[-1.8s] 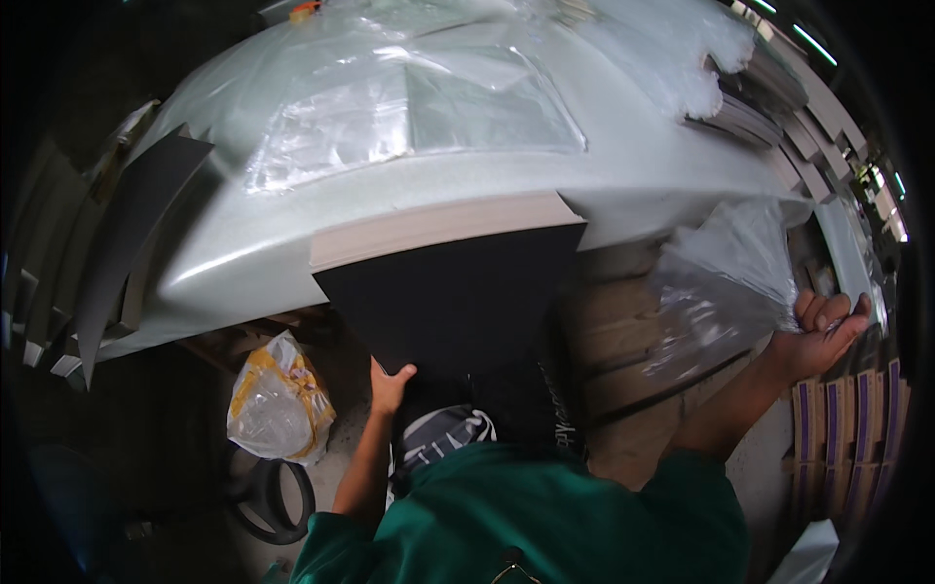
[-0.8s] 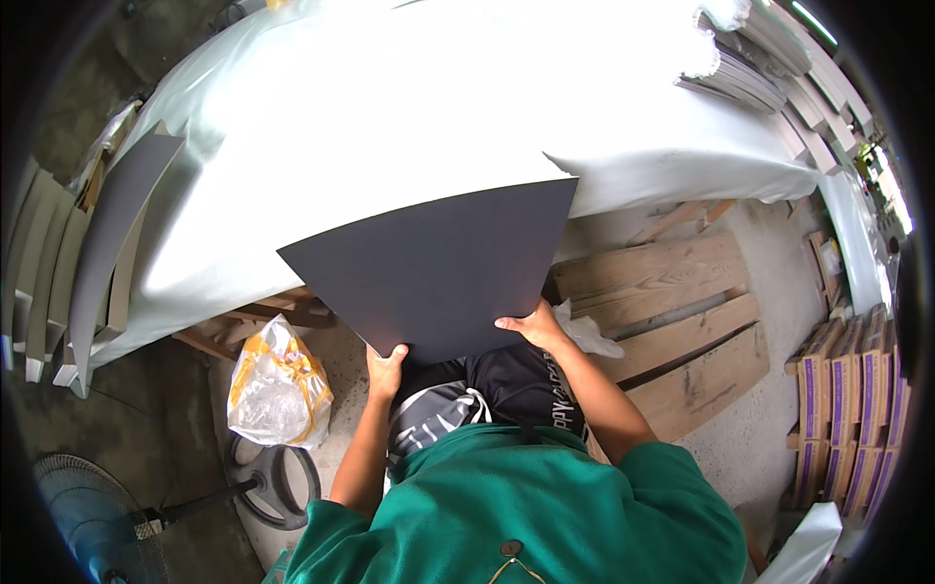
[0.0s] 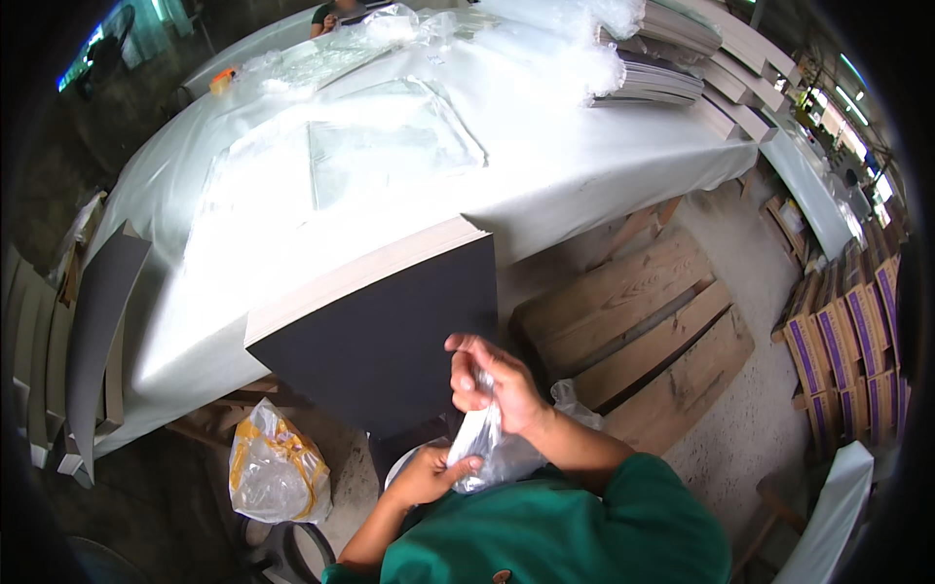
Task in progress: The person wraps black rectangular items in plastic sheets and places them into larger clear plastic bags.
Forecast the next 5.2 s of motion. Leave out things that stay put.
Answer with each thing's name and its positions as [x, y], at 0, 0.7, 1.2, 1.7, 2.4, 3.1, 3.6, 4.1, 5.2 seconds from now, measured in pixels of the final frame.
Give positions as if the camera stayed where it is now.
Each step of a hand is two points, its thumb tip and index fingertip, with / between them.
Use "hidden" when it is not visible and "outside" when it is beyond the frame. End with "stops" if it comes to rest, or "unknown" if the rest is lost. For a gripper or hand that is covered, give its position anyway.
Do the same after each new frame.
black-and-white board: [394, 343] [394, 343] [394, 343] [394, 343] [394, 343] [394, 343] [394, 343] [394, 343] [472, 520]
clear plastic bag: [494, 438] [440, 414] [436, 410] [439, 417] [422, 427] [400, 423] [353, 428] [384, 396] [476, 525]
left hand: [475, 468]/[474, 461] [417, 409]/[423, 417] [412, 405]/[420, 409] [419, 412]/[420, 415] [352, 418]/[369, 430] [278, 493]/[310, 424] [314, 481]/[310, 419] [257, 459]/[258, 447] [366, 445]/[367, 440]
right hand: [481, 352]/[447, 360] [448, 389]/[438, 386] [445, 396]/[436, 394] [441, 393]/[438, 397] [504, 384]/[497, 385] [515, 345]/[530, 344] [552, 269]/[543, 245] [536, 275]/[525, 229] [516, 391]/[510, 388]

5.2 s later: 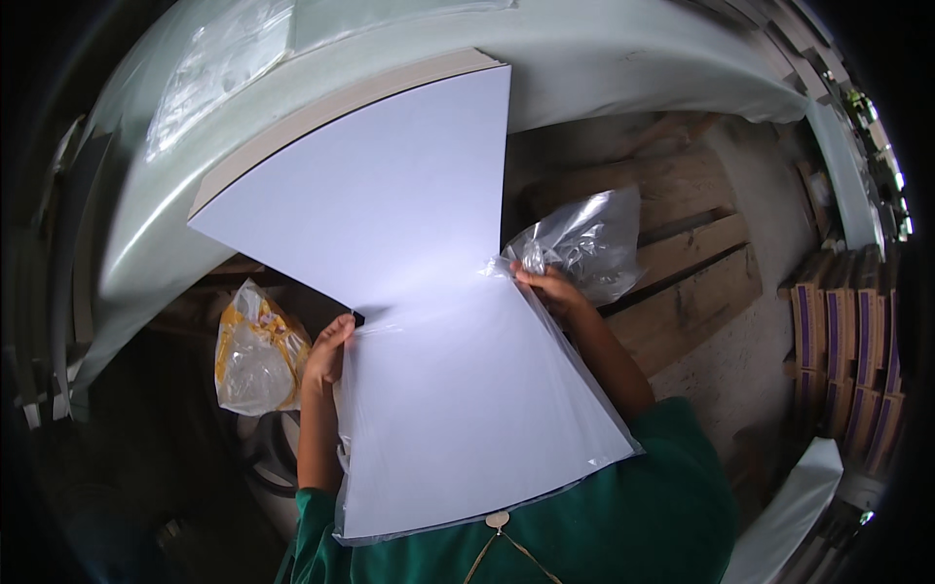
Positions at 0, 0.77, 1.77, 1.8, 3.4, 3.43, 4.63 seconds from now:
black-and-white board: [460, 416] [442, 434] [442, 434] [442, 434] [442, 434] [442, 434] hidden
black-and-white board: [387, 197] [387, 197] [387, 197] [387, 197] [387, 197] [387, 197] [482, 386]
clear plastic bag: [465, 423] [438, 468] [438, 468] [438, 468] [438, 468] [438, 468] hidden
clear plastic bag: [584, 245] [389, 303] [409, 273] [414, 275] [449, 299] [417, 313] [477, 394]
left hand: [350, 326]/[352, 320] [401, 287]/[407, 287] [365, 278]/[384, 288] [364, 278]/[383, 288] [327, 410]/[355, 369] [306, 426]/[339, 368] [348, 310]/[348, 306]
right hand: [520, 272]/[513, 268] [413, 306]/[387, 263] [415, 254]/[405, 256] [416, 259]/[406, 258] [542, 239]/[519, 211] [526, 245]/[518, 213] [523, 208]/[520, 204]

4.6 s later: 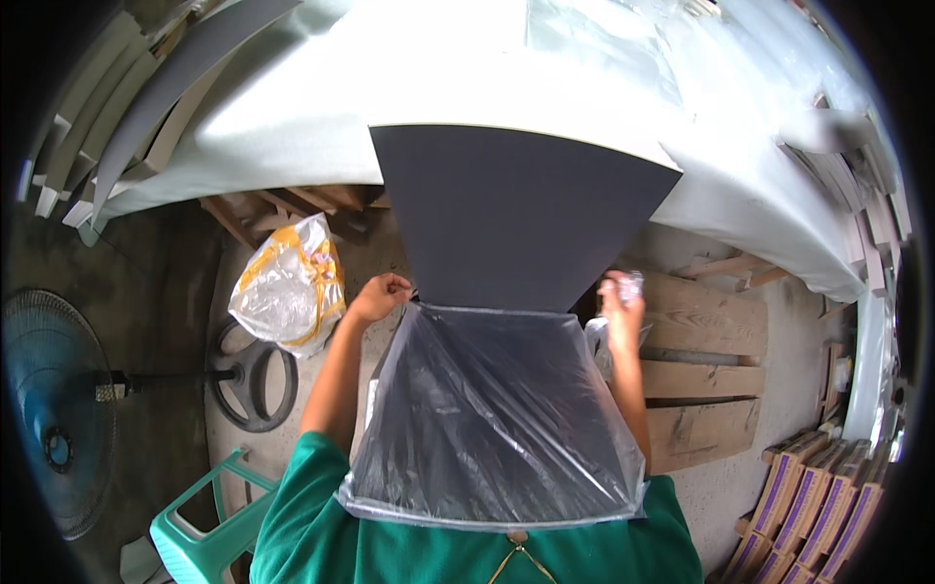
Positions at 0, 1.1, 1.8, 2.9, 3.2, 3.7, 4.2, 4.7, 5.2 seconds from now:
black-and-white board: [494, 416] [503, 453] [503, 453] [503, 453] [503, 453] [503, 453] hidden hidden hidden
black-and-white board: [508, 216] [508, 216] [508, 216] [508, 216] [493, 346] [494, 369] [520, 443] stops
clear plastic bag: [494, 420] [503, 457] [503, 457] [503, 457] [503, 457] [503, 457] hidden hidden hidden
clear plastic bag: [617, 314] [533, 317] [522, 338] [524, 244] [478, 361] [498, 370] [517, 446] stops
bunch of clear plastic bags: hidden hidden hidden hidden hidden hidden [595, 47] [598, 43] [557, 23]
left hand: [410, 289]/[411, 286] [497, 299]/[502, 313] [394, 264]/[426, 282] [360, 165]/[374, 104] [349, 288]/[336, 277] [405, 304]/[410, 301] [384, 265]/[379, 265] [585, 53]/[586, 44] outside
right hand: [608, 283]/[606, 277] [545, 350]/[585, 351] [626, 376]/[600, 367] [678, 212]/[682, 165] [685, 356]/[693, 345] [596, 336]/[594, 329] [577, 301]/[590, 291] [588, 304]/[590, 296] [643, 256]/[640, 239]

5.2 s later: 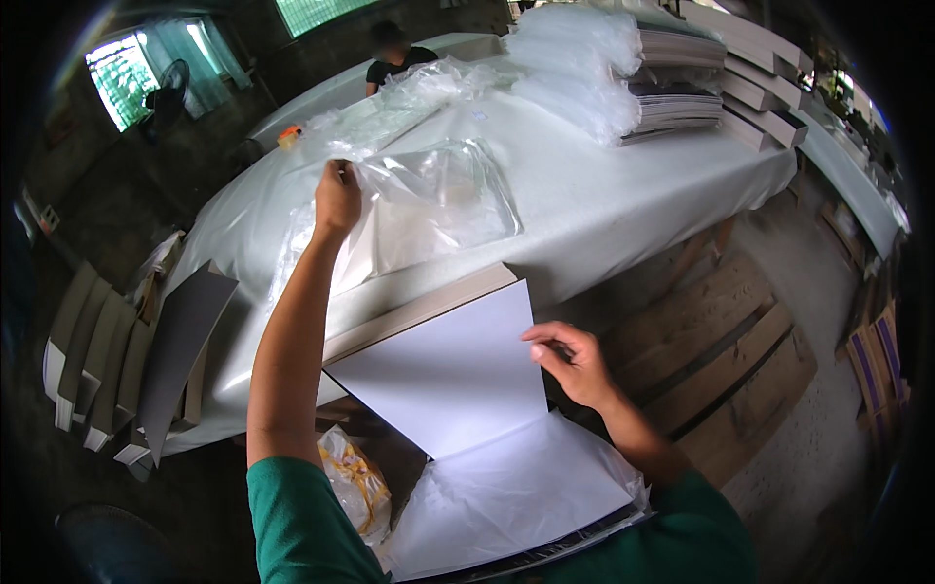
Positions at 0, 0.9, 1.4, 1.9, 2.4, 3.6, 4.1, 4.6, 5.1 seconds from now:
bunch of clear plastic bags: [416, 197] [544, 423] [502, 391] [510, 416] [460, 435] [473, 420] [497, 421] [522, 422] [577, 396]
clear plastic bag: hidden hidden hidden hidden hidden hidden hidden [456, 427] [512, 437]
left hand: [347, 165]/[345, 165] [513, 467]/[510, 427] [464, 419]/[465, 406] [471, 439]/[479, 393] [501, 454]/[488, 411] [418, 413]/[421, 437] [444, 413]/[446, 414] [388, 391]/[413, 402] [469, 506]/[469, 506]
right hand: [535, 349]/[527, 339] [572, 398]/[554, 389] [533, 350]/[508, 333] [530, 440]/[493, 381] [454, 346]/[442, 382] [457, 423]/[447, 416] [480, 404]/[477, 392] [500, 427]/[493, 417] [574, 323]/[562, 346]

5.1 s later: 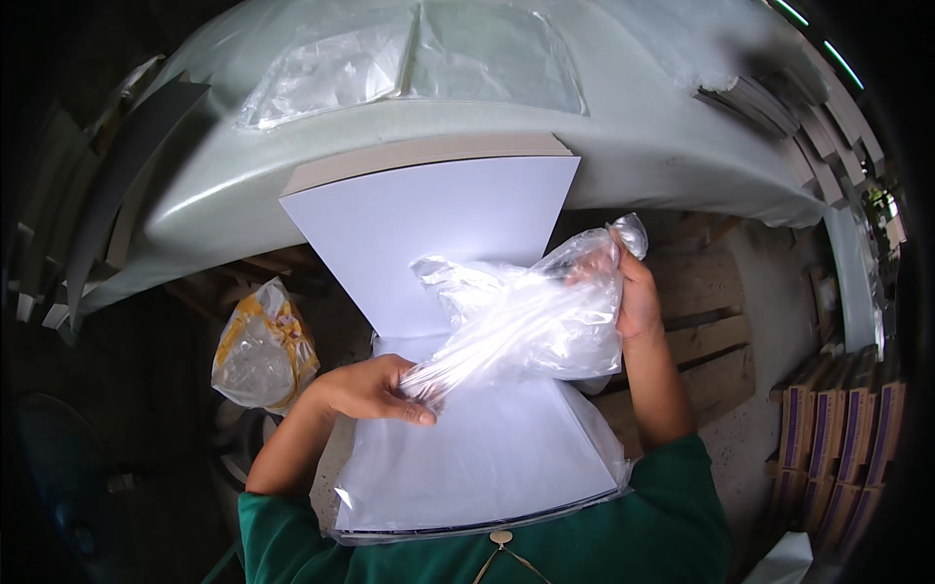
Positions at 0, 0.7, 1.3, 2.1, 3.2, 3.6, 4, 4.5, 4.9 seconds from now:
black-and-white board: [432, 231] [432, 231] [467, 396] [476, 445] stops
bunch of clear plastic bags: [562, 314] [545, 345] [631, 300] [660, 254] [482, 310] [478, 316] [503, 311] [498, 342] [565, 319]
clear plastic bag: [489, 339] [417, 337] [474, 379] [478, 449] stops
left hand: [429, 413]/[425, 411] [258, 335]/[290, 309] [337, 366]/[341, 357] [426, 343]/[419, 274] [428, 281]/[422, 282] [421, 282]/[424, 287] [355, 247]/[374, 270] [344, 231]/[373, 260] [333, 259]/[376, 254]
right hand: [611, 236]/[592, 255] [527, 316]/[544, 287] [634, 359]/[620, 335] [482, 292]/[463, 265] [487, 269]/[477, 267] [487, 274]/[474, 269] [507, 332]/[487, 318] [492, 324]/[476, 305] [559, 305]/[538, 292]

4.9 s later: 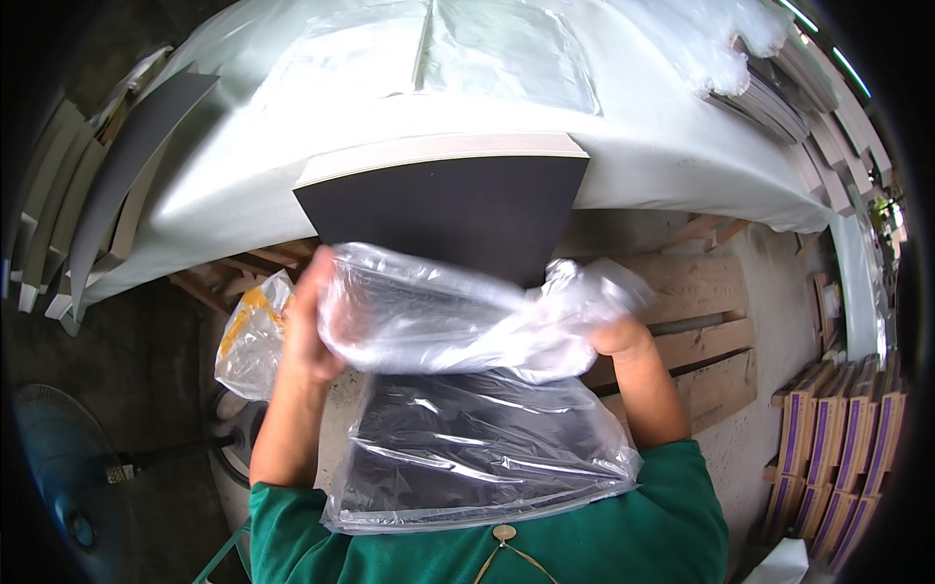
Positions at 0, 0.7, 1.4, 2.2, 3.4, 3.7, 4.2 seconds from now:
black-and-white board: [446, 216] [446, 216] [456, 380] [475, 443] stops
bunch of clear plastic bags: [570, 318] [557, 316] [643, 330] [571, 282] [501, 307] [498, 308] [580, 310]
clear plastic bag: [431, 310] [416, 309] [466, 375] [477, 448] stops
left hand: [335, 258]/[379, 253] [245, 365]/[285, 325] [349, 370]/[363, 355] [503, 331]/[483, 288] [450, 298]/[449, 311] [457, 300]/[454, 308] [318, 303]/[338, 333]
right hand: [564, 304]/[543, 290] [564, 269]/[588, 253] [633, 347]/[623, 321] [578, 244]/[483, 206] [486, 296]/[482, 283] [490, 300]/[488, 300] [572, 356]/[570, 316]

